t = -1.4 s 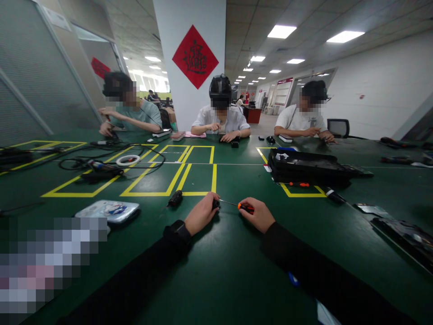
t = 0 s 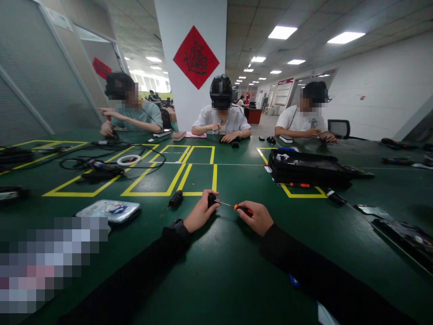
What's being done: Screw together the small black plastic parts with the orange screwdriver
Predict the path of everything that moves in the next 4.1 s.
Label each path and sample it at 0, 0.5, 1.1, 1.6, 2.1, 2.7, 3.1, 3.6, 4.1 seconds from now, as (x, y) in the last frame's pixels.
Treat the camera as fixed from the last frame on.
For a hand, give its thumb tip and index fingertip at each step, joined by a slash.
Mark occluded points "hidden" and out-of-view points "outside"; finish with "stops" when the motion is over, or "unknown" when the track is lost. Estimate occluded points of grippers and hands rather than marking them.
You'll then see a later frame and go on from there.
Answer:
orange and black screwdriver: (237, 208) (238, 207) (234, 211) (232, 216) (229, 222) stops
small black plastic plug: (212, 200) (207, 199) (214, 199) (231, 207) (249, 205) (248, 203) (247, 201) (343, 212) (354, 212)
left hand: (218, 203)/(217, 195) (213, 202)/(212, 194) (220, 204)/(218, 194) (231, 212)/(230, 190) (213, 200)/(214, 200) (218, 209)/(215, 209) (217, 208)/(213, 209) (216, 206)/(211, 206) (215, 203)/(210, 205)
right hand: (239, 211)/(237, 208) (240, 210)/(240, 211) (236, 214)/(234, 204) (232, 216)/(232, 197) (249, 198)/(245, 194) (247, 203)/(243, 195) (250, 201)/(245, 196) (336, 213)/(340, 207) (347, 214)/(354, 207)

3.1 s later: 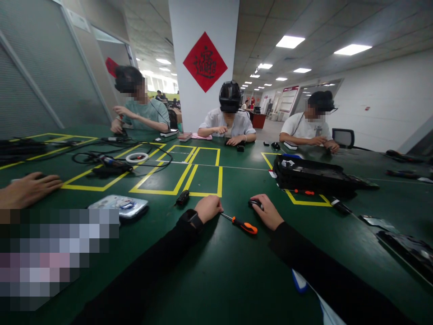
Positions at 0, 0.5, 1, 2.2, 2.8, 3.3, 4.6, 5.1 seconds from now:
small black plastic plug: (256, 204) (349, 222) (360, 223) (353, 220) stops
left hand: (223, 209)/(220, 210) (222, 208)/(217, 208) (221, 204)/(216, 206) (251, 217)/(251, 213) (250, 218)/(251, 210) (249, 217)/(247, 206) (197, 193)/(190, 178) (192, 197)/(190, 184)
right hand: (257, 205)/(252, 199) (342, 222)/(345, 217) (353, 224)/(360, 217) (290, 227)/(283, 222) (249, 225)/(247, 218) (253, 220)/(245, 215) (368, 222)/(363, 222) (362, 223)/(360, 224)

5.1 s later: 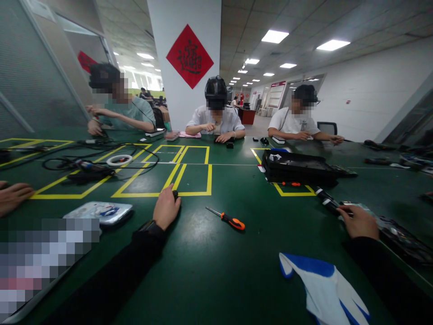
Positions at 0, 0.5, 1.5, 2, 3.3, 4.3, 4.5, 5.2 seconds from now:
orange and black screwdriver: (227, 218) (227, 218) (227, 218) (227, 218) (222, 217) (229, 196) (227, 197) (230, 199)
small black plastic plug: (335, 209) (334, 207) (329, 205) (263, 205) (212, 190) stops
small black plastic plug: (175, 195) (175, 194) (180, 195) (192, 192) (194, 196) (206, 195) stops
left hand: (179, 197)/(176, 184) (179, 197)/(178, 185) (183, 198)/(182, 187) (196, 193)/(197, 187) (199, 200)/(199, 192) (210, 201)/(210, 187) (210, 200)/(207, 189) (210, 201)/(206, 192)
right hand: (340, 209)/(339, 210) (339, 209)/(337, 208) (332, 207)/(332, 206) (270, 204)/(265, 202) (223, 206)/(225, 206) (234, 213)/(231, 208) stops

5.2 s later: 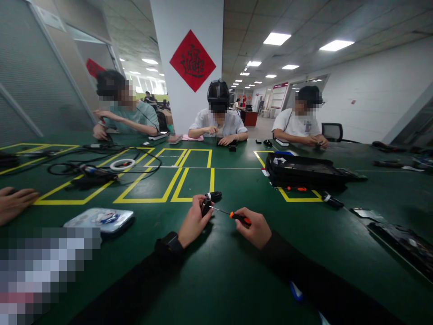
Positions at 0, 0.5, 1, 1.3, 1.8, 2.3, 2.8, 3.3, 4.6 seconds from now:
left hand: (212, 208)/(208, 199) (211, 208)/(211, 198) (212, 210)/(212, 201) (214, 212)/(215, 204) stops

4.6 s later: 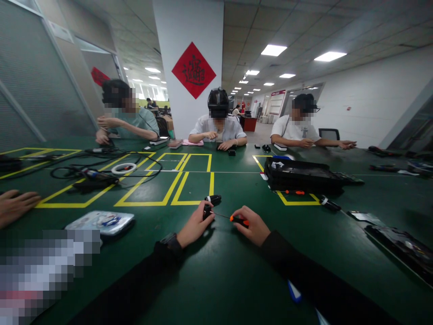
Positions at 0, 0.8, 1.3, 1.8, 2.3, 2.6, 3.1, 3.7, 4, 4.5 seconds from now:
left hand: (214, 214)/(214, 207) (215, 215)/(215, 209) (215, 214)/(216, 209) (213, 210)/(214, 208) (214, 205)/(214, 206) (216, 209)/(217, 208) stops
right hand: (237, 224)/(234, 218) (236, 224)/(233, 221) (236, 226)/(233, 218) (238, 220)/(240, 216) (245, 208)/(240, 213) (243, 214)/(242, 213) (241, 218)/(242, 215) (242, 211)/(236, 212) (241, 213)/(241, 211) (242, 214)/(236, 209)

